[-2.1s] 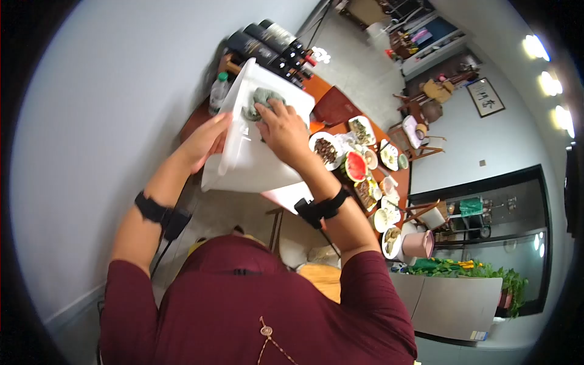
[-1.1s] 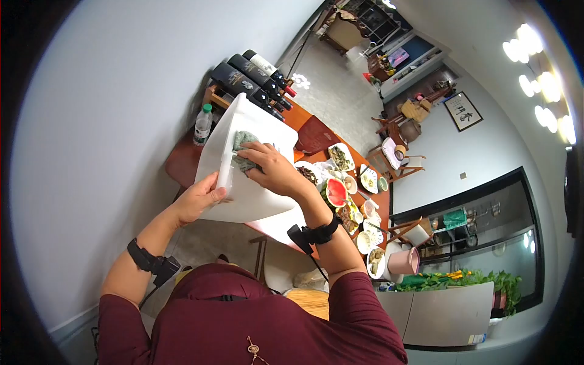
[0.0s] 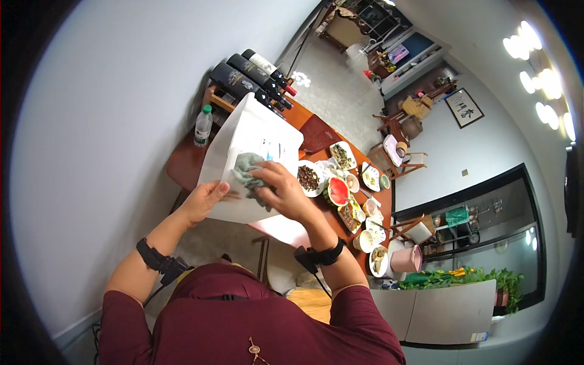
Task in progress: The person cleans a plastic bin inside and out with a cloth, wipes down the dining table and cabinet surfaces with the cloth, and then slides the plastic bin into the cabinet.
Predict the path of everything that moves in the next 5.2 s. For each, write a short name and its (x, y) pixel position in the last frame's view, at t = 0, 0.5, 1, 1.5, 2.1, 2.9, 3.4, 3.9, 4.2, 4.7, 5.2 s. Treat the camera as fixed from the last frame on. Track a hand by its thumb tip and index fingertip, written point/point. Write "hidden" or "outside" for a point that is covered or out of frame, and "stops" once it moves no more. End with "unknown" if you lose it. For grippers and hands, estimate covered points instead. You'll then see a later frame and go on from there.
white translucent plastic bin: (248, 162) (250, 165) (240, 186) (222, 214) (217, 209) (217, 194) (215, 192) (224, 190) (226, 191) (223, 187) (222, 187)
gray-green cloth: (249, 172) (288, 188) (274, 174) (228, 164) (216, 143) (230, 167) (216, 186) (218, 196) (249, 172) (226, 181) (223, 170)
left hand: (226, 185)/(237, 192) (226, 190)/(238, 193) (235, 187)/(240, 182) (201, 140)/(219, 151) (195, 128)/(208, 135) (188, 120)/(199, 130) (183, 119)/(193, 130) (189, 117)/(198, 126) (187, 118)/(197, 126) (192, 122)/(203, 130) (194, 148)/(210, 152)
right hand: (261, 190)/(254, 175) (288, 211)/(288, 195) (268, 205)/(265, 185) (227, 197)/(217, 179) (213, 156)/(212, 139) (236, 182)/(228, 166) (225, 207)/(211, 193) (233, 217)/(215, 203) (254, 180)/(251, 162) (234, 200)/(221, 182) (228, 185)/(220, 168)

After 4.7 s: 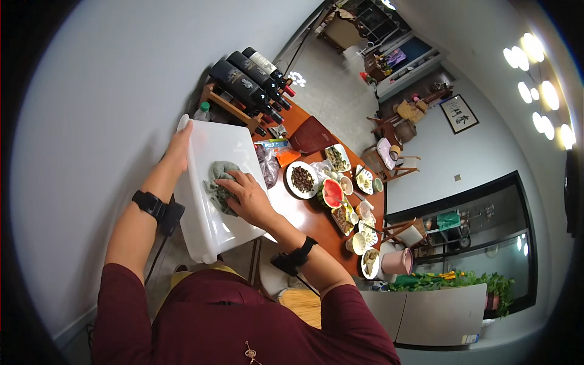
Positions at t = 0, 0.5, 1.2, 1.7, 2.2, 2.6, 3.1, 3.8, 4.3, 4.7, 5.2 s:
gray-green cloth: (224, 182) (221, 170) (225, 157) (220, 157) (191, 140) (206, 203) (224, 176) (233, 129) (252, 181) (225, 140) (214, 166)
left hand: (190, 120)/(201, 129) (192, 147)/(207, 152) (192, 149)/(204, 153) (191, 148)/(202, 148) (171, 141)/(200, 138) (180, 129)/(203, 131) (195, 134)/(205, 137) (200, 136)/(201, 134) (198, 132)/(202, 133) stops
right hand: (231, 202)/(219, 183) (225, 186)/(218, 168) (229, 158)/(227, 144) (225, 164)/(218, 145) (199, 151)/(186, 141) (226, 211)/(205, 209) (239, 159)/(237, 142) (233, 143)/(237, 126) (257, 203)/(254, 183) (226, 158)/(225, 137) (224, 187)/(212, 167)

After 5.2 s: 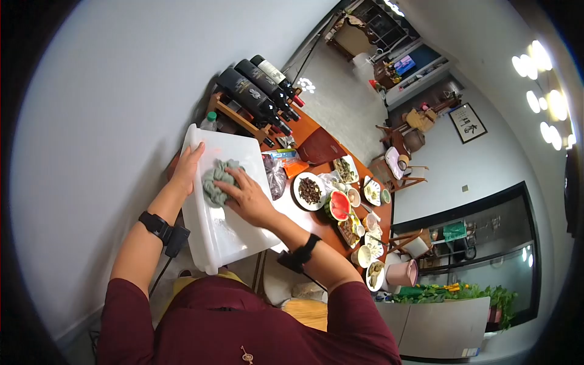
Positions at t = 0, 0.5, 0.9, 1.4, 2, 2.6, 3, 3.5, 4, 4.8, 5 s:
white translucent plastic bin: (229, 196) (232, 196) (232, 197) (223, 202) (227, 209) (233, 218) (224, 210) (218, 209) (223, 205) (228, 198) (229, 198)
gray-green cloth: (220, 181) (243, 139) (258, 180) (215, 189) (254, 223) (251, 217) (199, 220) (198, 215) (194, 195) (223, 182) (191, 155)
left hand: (202, 142)/(208, 142) (204, 142)/(209, 143) (204, 140)/(209, 143) (203, 142)/(209, 145) (197, 169)/(208, 169) (247, 266)/(242, 252) (233, 265)/(232, 256) stops
right hand: (230, 202)/(218, 181) (245, 152)/(248, 134) (261, 199)/(260, 180) (218, 213)/(210, 196) (262, 240)/(254, 225) (258, 225)/(254, 211) (216, 221)/(202, 220) (219, 222)/(205, 221) (212, 202)/(199, 196) (236, 189)/(229, 176) (197, 171)/(190, 158)

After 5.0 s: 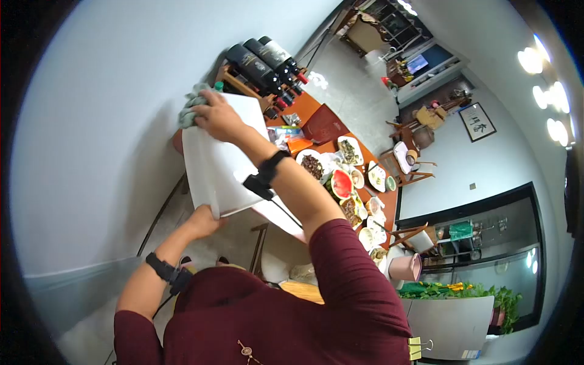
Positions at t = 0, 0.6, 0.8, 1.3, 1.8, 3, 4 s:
white translucent plastic bin: (226, 152) (231, 147) (230, 147) (230, 146) (234, 148) (246, 188) (219, 162)
gray-green cloth: (194, 106) (199, 158) (198, 162) (196, 148) (207, 188) (218, 161) (201, 170)
left hand: (225, 219)/(223, 213) (232, 214)/(229, 209) (229, 216)/(228, 208) (230, 214)/(228, 207) (229, 221)/(225, 198) (220, 197)/(224, 188) (177, 130)/(194, 133)
right hand: (198, 121)/(194, 110) (198, 180)/(199, 171) (200, 173)/(201, 165) (197, 162)/(200, 154) (211, 207)/(211, 197) (231, 193)/(219, 179) (218, 196)/(204, 186)

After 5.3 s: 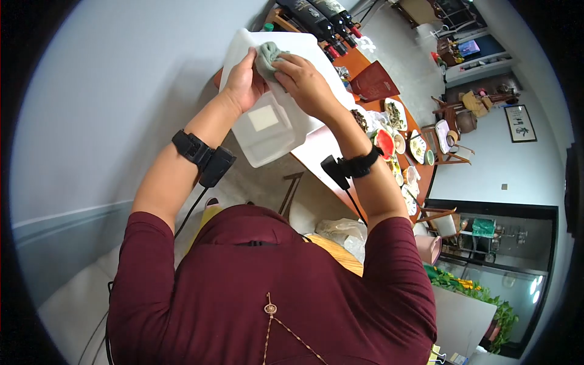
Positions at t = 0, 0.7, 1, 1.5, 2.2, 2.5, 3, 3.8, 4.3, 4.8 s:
white translucent plastic bin: (281, 96) (291, 98) (291, 100) (295, 98) (296, 106) (295, 105) (297, 103) (297, 100) (299, 100) (310, 119)
gray-green cloth: (269, 60) (284, 76) (296, 100) (306, 131) (309, 149) (342, 127) (343, 104) (348, 87) (348, 89) (365, 98)
left hand: (253, 47)/(273, 49) (268, 47)/(285, 57) (265, 51)/(281, 61) (268, 55)/(284, 66) (271, 57)/(282, 68) (270, 57)/(282, 67) (281, 61)/(288, 68) (279, 64)/(288, 74) (318, 146)/(314, 136) (304, 98)/(311, 99)
right hand: (279, 75)/(274, 63) (278, 103)/(279, 99) (302, 114)/(304, 109) (301, 157)/(301, 152) (304, 174)/(304, 171) (341, 142)/(345, 138) (351, 107)/(351, 102) (352, 91)/(353, 89) (343, 96)/(349, 92) (367, 103)/(371, 98)

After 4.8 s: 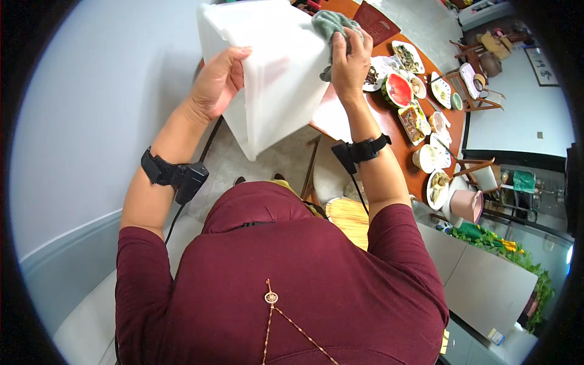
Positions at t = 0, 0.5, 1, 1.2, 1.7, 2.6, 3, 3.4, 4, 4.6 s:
white translucent plastic bin: (269, 71) (282, 85) (276, 87) (268, 82) (275, 87) (266, 81) (263, 81) (268, 81) (255, 87) (260, 98)
gray-green cloth: (334, 31) (338, 50) (272, 73) (281, 88) (225, 61) (290, 65) (302, 68) (265, 92) (299, 72) (334, 105)
left hand: (246, 52)/(261, 50) (199, 33)/(222, 32) (194, 44)/(217, 41) (193, 45)/(214, 40) (211, 40)/(229, 40) (220, 38)/(218, 39) (211, 38)/(211, 41) (209, 40)/(209, 41) (200, 51)/(203, 51) (184, 62)/(196, 61)
right hand: (336, 36)/(343, 30) (344, 50)/(346, 50) (292, 96)/(268, 81) (304, 106)/(282, 98) (239, 76)/(219, 70) (300, 71)/(288, 57) (314, 90)/(304, 73) (281, 113)/(263, 102) (311, 92)/(299, 77) (338, 115)/(338, 101)

